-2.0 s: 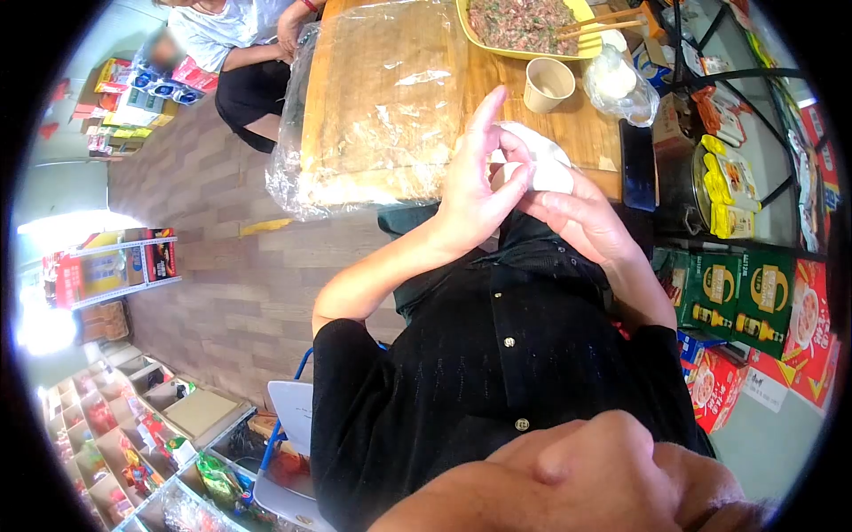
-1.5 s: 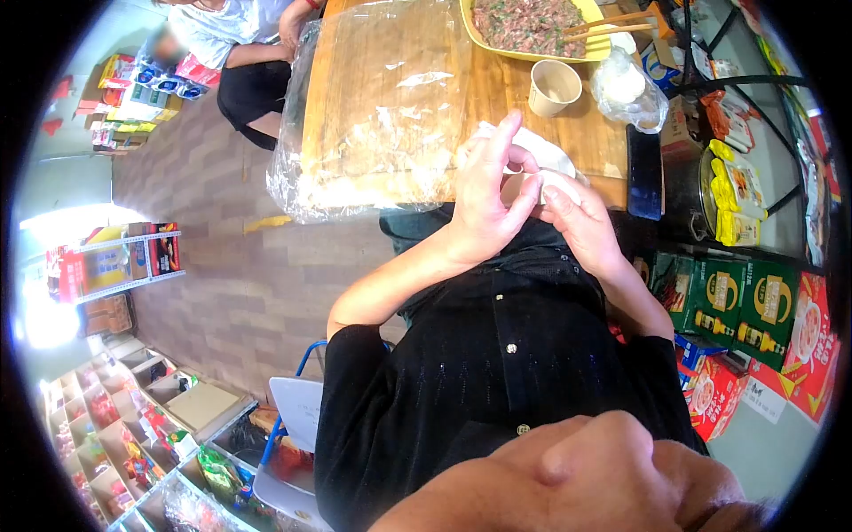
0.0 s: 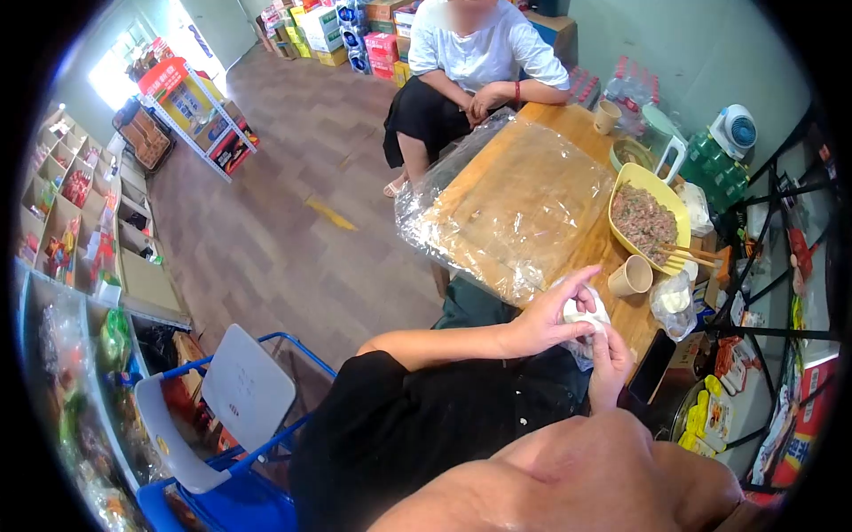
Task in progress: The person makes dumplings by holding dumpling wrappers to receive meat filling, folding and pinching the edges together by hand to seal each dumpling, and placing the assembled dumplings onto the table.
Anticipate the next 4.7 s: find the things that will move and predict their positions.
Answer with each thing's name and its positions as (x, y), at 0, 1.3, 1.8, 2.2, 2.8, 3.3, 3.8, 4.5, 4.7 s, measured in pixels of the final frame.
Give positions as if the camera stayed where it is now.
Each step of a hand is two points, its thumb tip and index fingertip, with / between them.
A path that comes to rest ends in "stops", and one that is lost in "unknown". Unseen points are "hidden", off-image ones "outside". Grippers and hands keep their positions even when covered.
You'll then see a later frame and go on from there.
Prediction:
white folded dumpling: (583, 317) (566, 336) (557, 348) (561, 346) (591, 332) (595, 338) stops
left hand: (591, 328)/(598, 267) (565, 336)/(573, 293) (562, 360)/(574, 301) (561, 360)/(574, 338) (593, 339)/(597, 336) (597, 345)/(599, 343) (595, 351)/(595, 344) stops
right hand: (597, 335)/(591, 321) (575, 343)/(570, 333) (569, 356)/(571, 346) (566, 355)/(568, 344) (610, 366)/(634, 341) (608, 355)/(627, 334) (599, 359)/(624, 337) (591, 358)/(624, 336) (594, 354)/(629, 331)

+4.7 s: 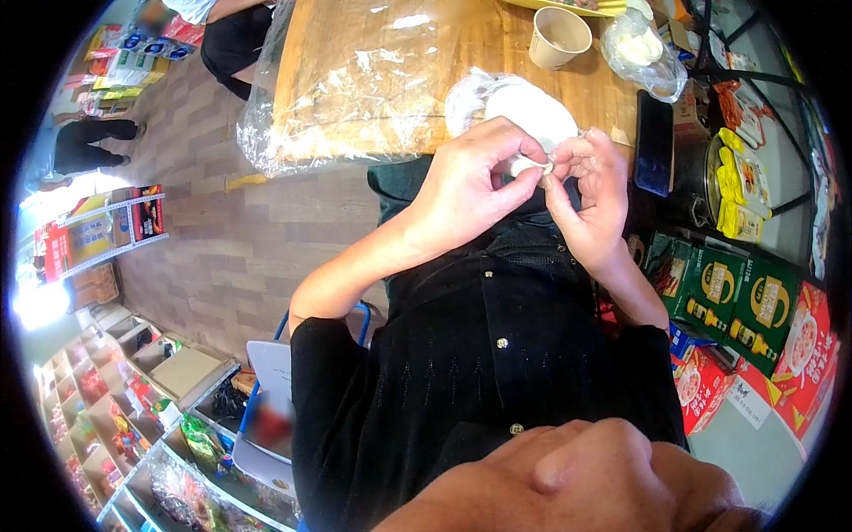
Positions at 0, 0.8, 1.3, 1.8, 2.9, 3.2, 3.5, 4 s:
white folded dumpling: (530, 166) (525, 160) (521, 163) (505, 166) (508, 183) (508, 172) (505, 178) (473, 182)
left hand: (533, 176)/(533, 164) (529, 170)/(529, 155) (521, 163)/(517, 151) (504, 168)/(502, 158) (495, 170)/(495, 159) (491, 172)/(493, 162) (486, 179)/(487, 173) (468, 184)/(470, 179)
right hand: (548, 178)/(584, 125) (541, 172)/(582, 118) (538, 178)/(562, 136) (524, 172)/(559, 118) (515, 187)/(511, 146) (513, 174)/(512, 149) (514, 178)/(509, 157) (494, 202)/(453, 176)

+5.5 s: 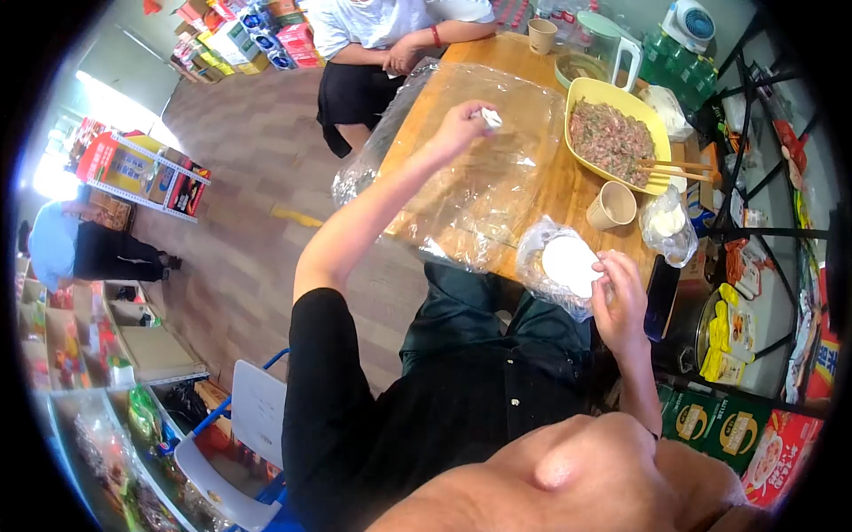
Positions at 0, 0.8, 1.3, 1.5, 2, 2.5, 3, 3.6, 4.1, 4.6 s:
white folded dumpling: (491, 118) (506, 90) stops
round white dumpling wrapper: (567, 261) (567, 261) (567, 261) (567, 261) (576, 259) (572, 259) (571, 253) (522, 285) (526, 291) (527, 309)
pair of wooden chopsticks: (674, 169) (674, 169) (674, 169) (674, 169) (674, 169) (674, 169) (674, 169) (674, 169) (678, 168) (691, 155)
left hand: (491, 119)/(498, 110) (506, 91)/(505, 85) (519, 97)/(518, 75) (568, 249)/(575, 243) (571, 289)/(588, 275) (575, 271)/(579, 266) (579, 241)/(581, 247) (505, 228)/(551, 253) (522, 270)/(556, 275) (526, 301)/(552, 300)
right hand: (598, 281)/(604, 257) (616, 237)/(616, 218) (661, 315)/(666, 299) (641, 328)/(644, 315) (612, 329)/(614, 318) (616, 325)/(617, 315) (598, 260)/(599, 231) (532, 281)/(534, 270) (685, 181)/(694, 170) (681, 146)/(675, 141)

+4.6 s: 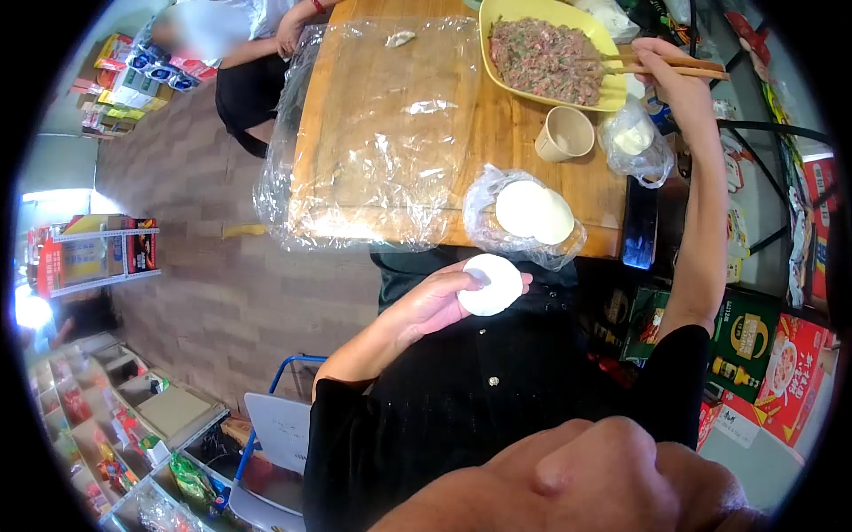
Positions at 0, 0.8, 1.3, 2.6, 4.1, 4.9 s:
round white dumpling wrapper: (490, 285) (475, 287) (463, 283) (450, 268) (450, 261) (468, 244)
pair of wooden chopsticks: (652, 64) (610, 43) (597, 28) (619, 55) (587, 61) (612, 63)
left hand: (483, 286)/(515, 271) (471, 293)/(501, 268) (457, 280)/(482, 261) (419, 263)/(459, 246) (422, 254)/(458, 235) (438, 237)/(475, 220)
right hand: (638, 54)/(627, 48) (590, 55)/(582, 42) (596, 12)/(584, 8) (626, 41)/(613, 29) (591, 48)/(578, 45) (624, 55)/(612, 48)

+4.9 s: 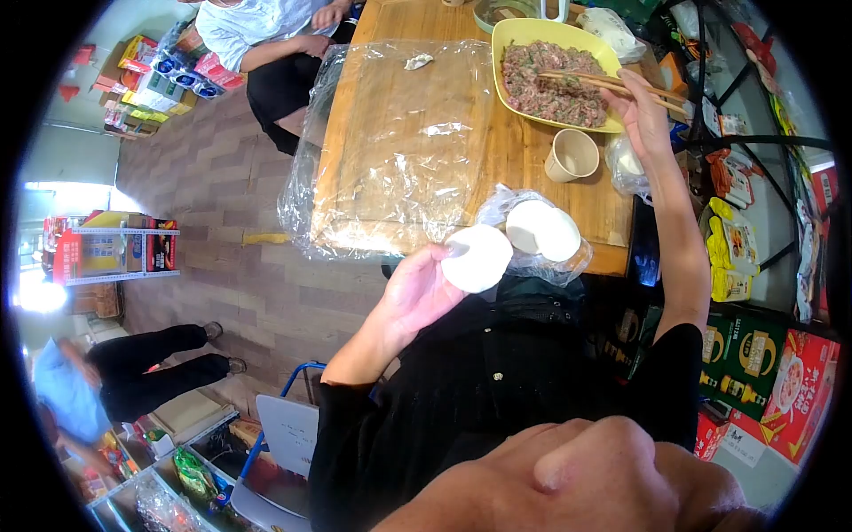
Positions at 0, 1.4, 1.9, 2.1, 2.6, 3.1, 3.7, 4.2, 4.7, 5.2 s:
round white dumpling wrapper: (477, 258) (501, 216) (507, 221) (503, 220) (526, 236) (574, 292) (601, 287) (612, 288) (606, 272) (594, 256)
pair of wooden chopsticks: (615, 85) (598, 186) (588, 179) (628, 157) (631, 103) (634, 119) stops
left hand: (448, 251)/(483, 236) (450, 180)/(511, 189) (457, 186)/(516, 195) (447, 188)/(509, 195) (485, 202)/(531, 207) (586, 290)/(590, 246) (589, 201)/(586, 176) (594, 194)/(569, 175) (585, 266)/(611, 255) (552, 290)/(581, 271)
right hand: (625, 77)/(615, 70) (638, 159)/(622, 143) (618, 149)/(599, 132) (663, 132)/(643, 111) (612, 94)/(609, 88) (618, 260)/(561, 257) (627, 279)/(597, 263) (638, 286)/(608, 265) (637, 264)/(607, 247) (631, 244)/(596, 228)

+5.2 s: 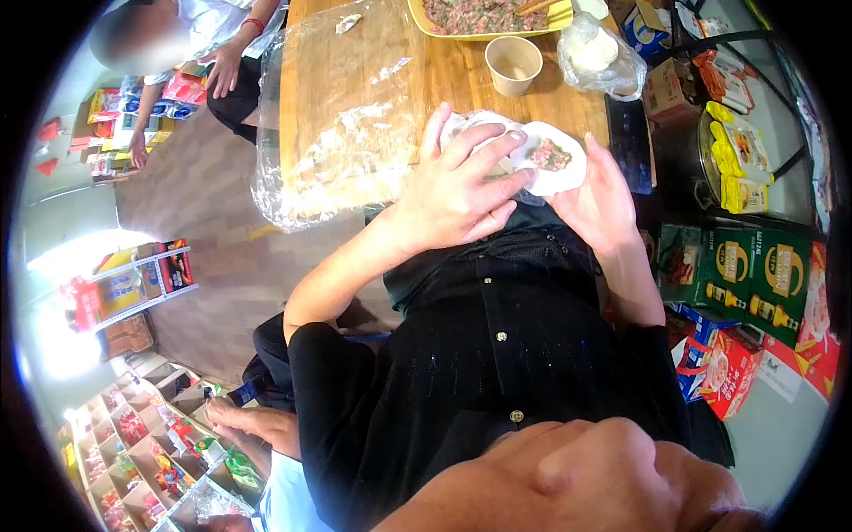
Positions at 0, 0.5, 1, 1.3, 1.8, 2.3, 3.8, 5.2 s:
round white dumpling wrapper: (549, 158) (536, 157) (524, 155) (523, 154) (504, 172) (490, 186) (498, 173) (468, 189)
left hand: (504, 204)/(530, 176) (546, 226)/(551, 166) (536, 201)/(525, 145) (533, 220)/(536, 161) (486, 221)/(527, 220) (494, 236)/(523, 240) (477, 178)/(437, 132) (459, 195)/(418, 128)
right hand: (591, 137)/(543, 127) (569, 126)/(508, 127) (560, 127)/(501, 126) (563, 130)/(509, 129) (545, 129)/(491, 145) (531, 144)/(478, 152) unknown

